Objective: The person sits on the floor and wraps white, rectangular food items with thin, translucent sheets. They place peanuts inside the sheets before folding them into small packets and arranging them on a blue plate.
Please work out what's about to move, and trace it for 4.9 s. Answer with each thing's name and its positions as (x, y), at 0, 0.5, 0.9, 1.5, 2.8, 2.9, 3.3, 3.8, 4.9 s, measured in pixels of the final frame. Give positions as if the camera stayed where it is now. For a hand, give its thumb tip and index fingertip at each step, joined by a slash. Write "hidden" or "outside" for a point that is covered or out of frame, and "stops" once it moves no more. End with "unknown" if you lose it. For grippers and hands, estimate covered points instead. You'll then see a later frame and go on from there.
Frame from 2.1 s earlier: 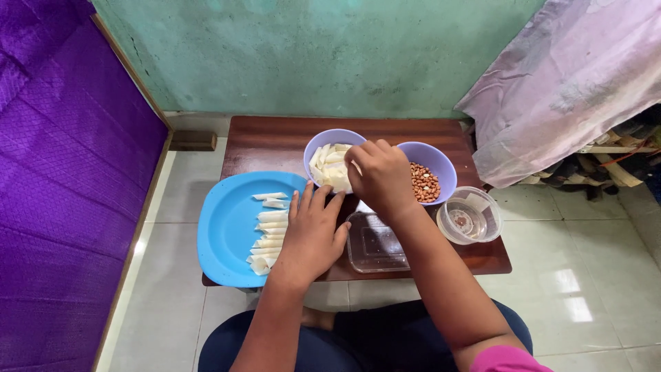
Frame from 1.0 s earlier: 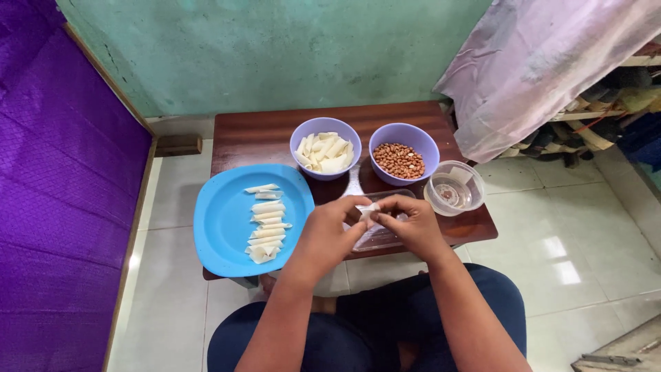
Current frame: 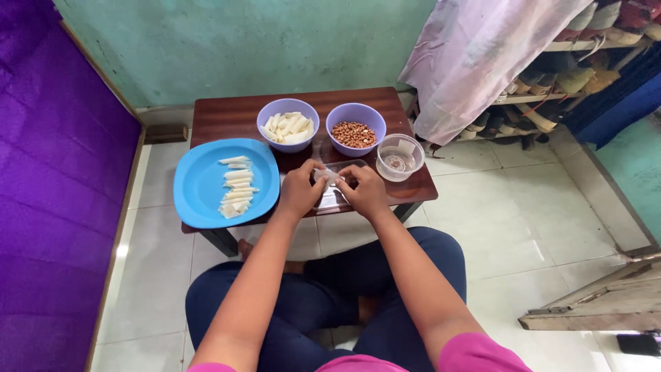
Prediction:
right hand: (337, 184)/(341, 178) (336, 186)/(339, 181) (337, 186)/(340, 183) (338, 189)/(341, 187) (340, 187)/(342, 182) (340, 187)/(340, 181) (338, 190)/(337, 179) (336, 199)/(336, 167) (332, 192)/(340, 176)

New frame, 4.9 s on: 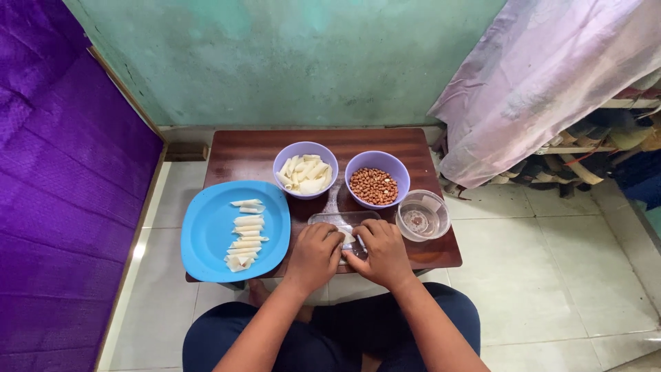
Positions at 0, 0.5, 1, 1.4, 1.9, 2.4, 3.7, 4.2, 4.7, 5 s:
left hand: (339, 245)/(344, 240) (340, 244)/(341, 240) (336, 239)/(333, 226) (333, 244)/(343, 234) (338, 245)/(342, 227) (352, 256)/(355, 230) (358, 180)/(359, 177) (372, 185)/(372, 186) (341, 244)/(340, 224) (338, 247)/(342, 230)
right hand: (344, 251)/(354, 235) (345, 251)/(353, 232) (347, 252)/(351, 230) (347, 252)/(352, 236) (347, 252)/(350, 236) (359, 240)/(359, 226) (375, 181)/(367, 176) (381, 187)/(374, 177) (357, 241)/(354, 227) (354, 243)/(352, 230)

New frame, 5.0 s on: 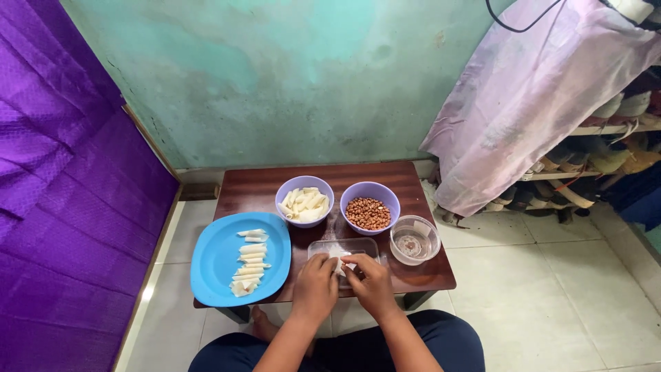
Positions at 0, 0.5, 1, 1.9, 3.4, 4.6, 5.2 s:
thin translucent white wrapper sheet: (339, 267) (340, 264) (337, 258) (338, 269) (339, 273) (343, 278) (344, 280)

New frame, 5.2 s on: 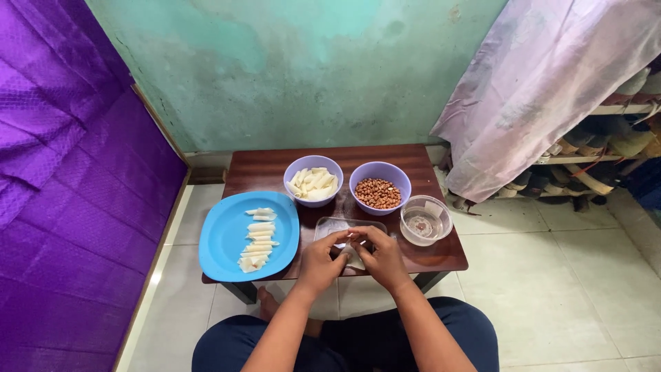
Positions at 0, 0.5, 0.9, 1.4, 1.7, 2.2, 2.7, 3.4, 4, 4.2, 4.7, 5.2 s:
thin translucent white wrapper sheet: (353, 256) (354, 259) (353, 256) (353, 253) (358, 249) (353, 236) (347, 243) (353, 241) (354, 247) stops
left hand: (347, 257)/(351, 231) (349, 253)/(351, 236) (345, 251)/(347, 237) (347, 248)/(343, 253) (346, 249)/(350, 243) (344, 236)/(351, 226) (346, 238)/(349, 230) (350, 237)/(345, 216) (353, 239)/(349, 215) stops
right hand: (352, 244)/(349, 231) (350, 247)/(350, 233) (356, 234)/(355, 227) (360, 245)/(358, 242) (366, 249)/(365, 239) (364, 245)/(361, 234) (353, 228)/(347, 219) (359, 236)/(355, 226) (357, 231)/(355, 226) stops

